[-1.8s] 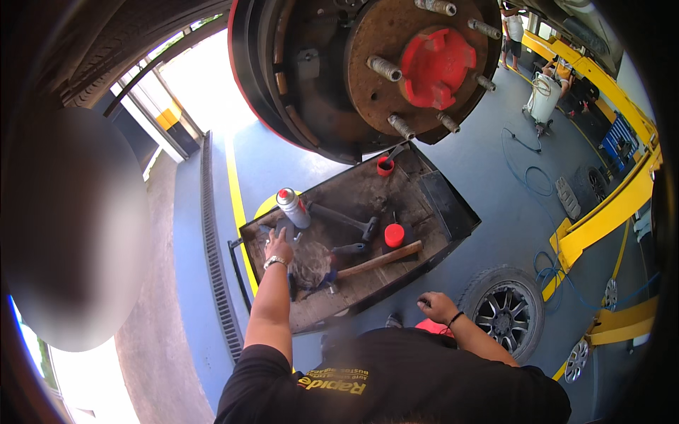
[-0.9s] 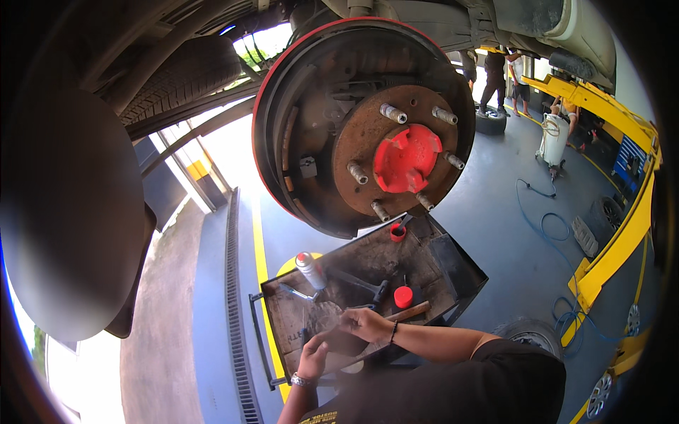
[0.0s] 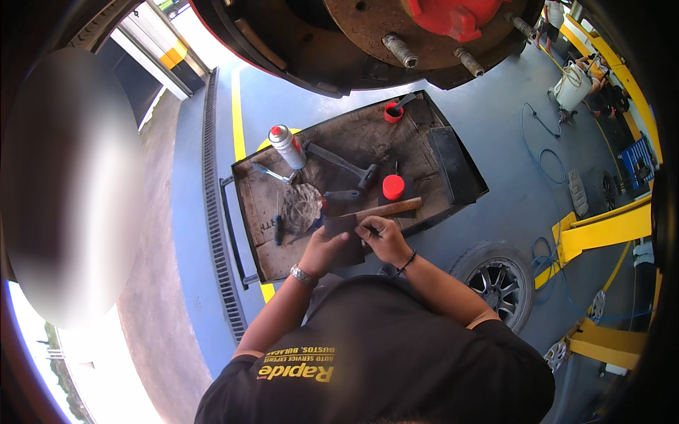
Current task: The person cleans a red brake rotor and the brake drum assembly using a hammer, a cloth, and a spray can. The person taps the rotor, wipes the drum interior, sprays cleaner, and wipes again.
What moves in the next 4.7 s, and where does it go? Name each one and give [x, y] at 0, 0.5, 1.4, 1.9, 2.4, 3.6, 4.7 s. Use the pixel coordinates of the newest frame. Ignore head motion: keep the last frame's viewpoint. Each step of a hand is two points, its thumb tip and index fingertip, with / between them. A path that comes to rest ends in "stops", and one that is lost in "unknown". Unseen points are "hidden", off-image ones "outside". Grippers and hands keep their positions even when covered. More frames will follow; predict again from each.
red and white brake cleaner spray can: [287, 147] [287, 147] [280, 214] [306, 230] [563, 136] [594, 92] [586, 183]
dark sheet of sandpaper: [345, 237] [288, 274] [254, 252] hidden hidden hidden [264, 282]
left hand: [345, 233]/[348, 227] [285, 268]/[287, 262] [254, 246]/[266, 249] [273, 232]/[304, 242] [296, 252]/[299, 234] [277, 248]/[275, 244] [248, 269]/[257, 268]
right hand: [357, 230]/[360, 230] [316, 239]/[318, 233] [287, 185]/[304, 174] [322, 217]/[349, 191] unknown

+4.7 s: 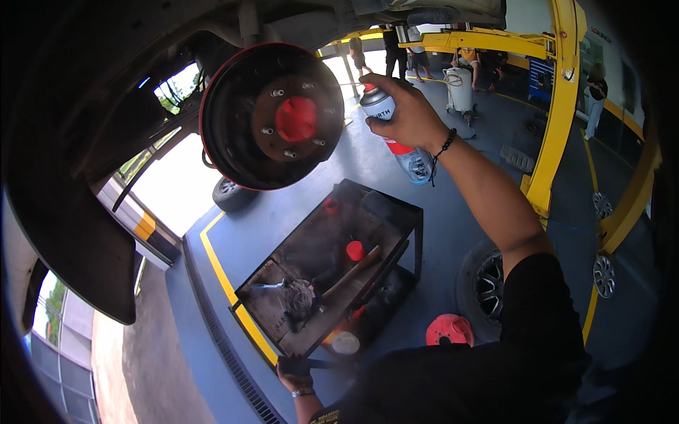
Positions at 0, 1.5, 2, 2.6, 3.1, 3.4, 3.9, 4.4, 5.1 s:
red and white brake cleaner spray can: [397, 136] [299, 153] [190, 210] [286, 264] [315, 293] [323, 289] [386, 186] [354, 79] [321, 77]
dark sheet of sandpaper: [295, 367] [308, 357] [284, 367] [281, 363] [278, 361] [294, 324] [292, 342] [306, 323] [312, 323]
left hand: [277, 361]/[284, 357] [286, 350]/[297, 344] [262, 361]/[282, 352] [270, 356]/[283, 351] [272, 360]/[271, 352] [291, 326]/[287, 316] [283, 339]/[288, 332] [298, 319]/[301, 315] [303, 315]/[303, 312]
right hand: [374, 120]/[365, 78] [287, 126]/[266, 57] [222, 150]/[175, 109] [310, 273]/[275, 243] [312, 294]/[310, 269] [325, 286]/[324, 262] [387, 163]/[390, 149] [331, 80]/[330, 47] [312, 89]/[306, 53]

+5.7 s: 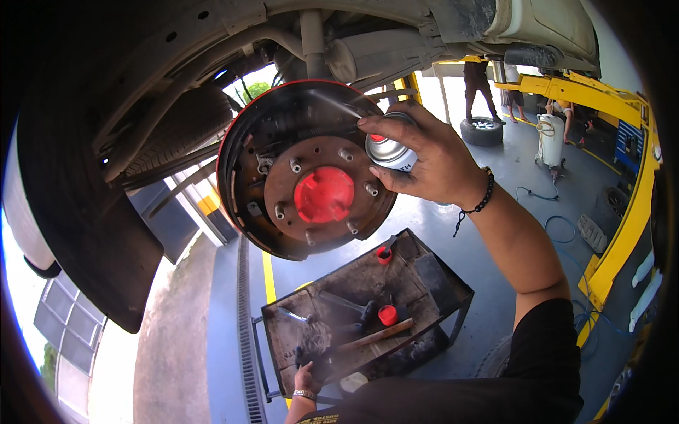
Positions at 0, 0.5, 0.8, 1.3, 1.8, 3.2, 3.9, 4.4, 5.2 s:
red and white brake cleaner spray can: [393, 148] [336, 200] [401, 289] [462, 275] [406, 284] [399, 286] stops
dark sheet of sandpaper: [317, 368] [324, 367] [323, 378] [307, 375] [287, 333] [250, 175] [251, 142] [263, 178] [306, 257]
left hand: [311, 362]/[313, 357] [318, 360]/[322, 357] [315, 371]/[321, 369] [304, 374]/[308, 369] [285, 332]/[284, 323] [272, 208]/[239, 167] [290, 196]/[258, 128] [303, 240]/[257, 173] [332, 291]/[302, 246]
right hand: [382, 169]/[365, 124] [345, 240]/[301, 225] [400, 311]/[389, 274] [456, 268]/[476, 247] [401, 287]/[409, 259] [306, 224]/[311, 202] [313, 236]/[334, 201] [305, 250]/[332, 191] [299, 240]/[305, 193]

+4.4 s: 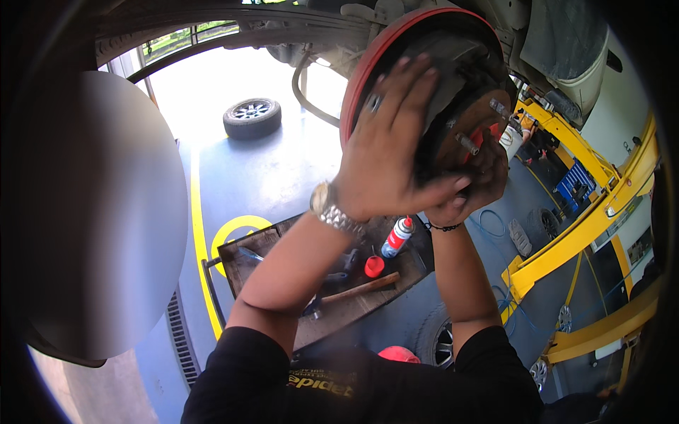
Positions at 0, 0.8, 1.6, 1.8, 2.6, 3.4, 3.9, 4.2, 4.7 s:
dark sheet of sandpaper: [437, 87] [393, 195] [399, 120] [393, 135] [348, 174] [429, 85] [429, 96] [412, 128] [437, 83]
left hand: [460, 179]/[430, 75] [426, 240]/[390, 180] [432, 192]/[390, 124] [432, 205]/[399, 138] [340, 184]/[334, 175] [315, 166]/[315, 149] [295, 236]/[296, 226] [283, 268]/[284, 262] [303, 264]/[304, 258]
right hand: [455, 191]/[501, 143] [456, 179]/[479, 131] [456, 163]/[480, 134] [452, 166]/[477, 133] [410, 223]/[439, 186] [430, 127]/[395, 98] [406, 132]/[405, 97] [395, 165]/[393, 126] [402, 138]/[403, 73]

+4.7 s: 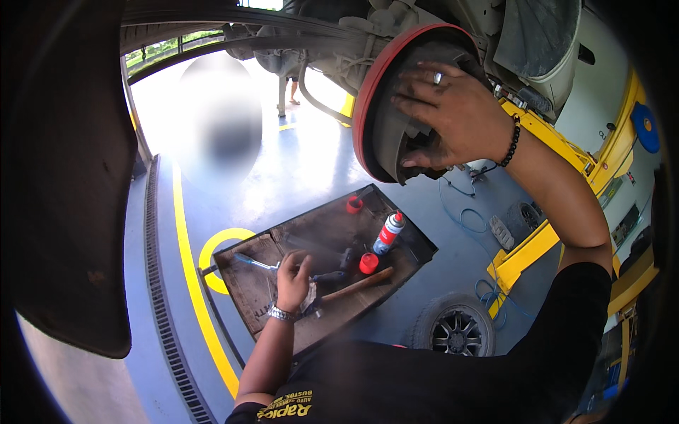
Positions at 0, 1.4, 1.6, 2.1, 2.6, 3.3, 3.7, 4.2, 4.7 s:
dark sheet of sandpaper: [437, 81] [398, 133] [394, 158] [403, 123] [447, 60] [427, 66] [393, 159] [422, 77] [427, 104]
left hand: [310, 258]/[309, 252] [324, 270]/[324, 267] [321, 272]/[322, 270] [305, 275]/[310, 274] [295, 276]/[302, 276] [315, 275]/[321, 275] [312, 280]/[318, 282] [319, 277]/[324, 280] [309, 276]/[316, 278]
right hand: [411, 125]/[410, 73] [390, 201]/[383, 162] [399, 204]/[390, 164] [396, 163]/[390, 116] [416, 108]/[428, 60] [390, 159]/[391, 112] [397, 197]/[393, 167] [397, 147]/[401, 95] [414, 136]/[425, 81]

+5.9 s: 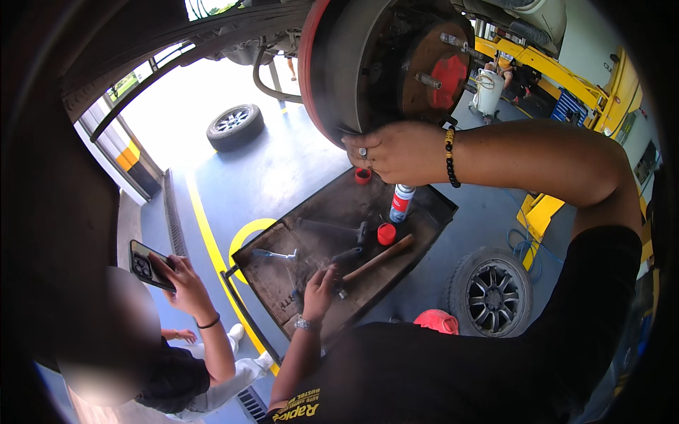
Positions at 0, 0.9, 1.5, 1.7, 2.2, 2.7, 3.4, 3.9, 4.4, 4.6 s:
dark sheet of sandpaper: [353, 138] [451, 52] [455, 45] [447, 82] [446, 119] [448, 105] [435, 128] [461, 53] [469, 40] [446, 117]
left hand: [330, 270]/[337, 270] [356, 260]/[358, 261] [362, 287]/[365, 287] [359, 288]/[361, 286] [355, 291]/[359, 292] [349, 289]/[352, 290] [347, 296]/[352, 296] [351, 278]/[356, 278] [357, 282]/[363, 281] [349, 283]/[355, 283]
right hand: [389, 171]/[379, 156] [450, 55]/[445, 51] [470, 58]/[441, 39] [462, 77]/[432, 55] [469, 138]/[436, 102] [463, 139]/[434, 103] [446, 150]/[426, 119] [476, 65]/[446, 41] [486, 46]/[453, 19] [472, 122]/[444, 93]

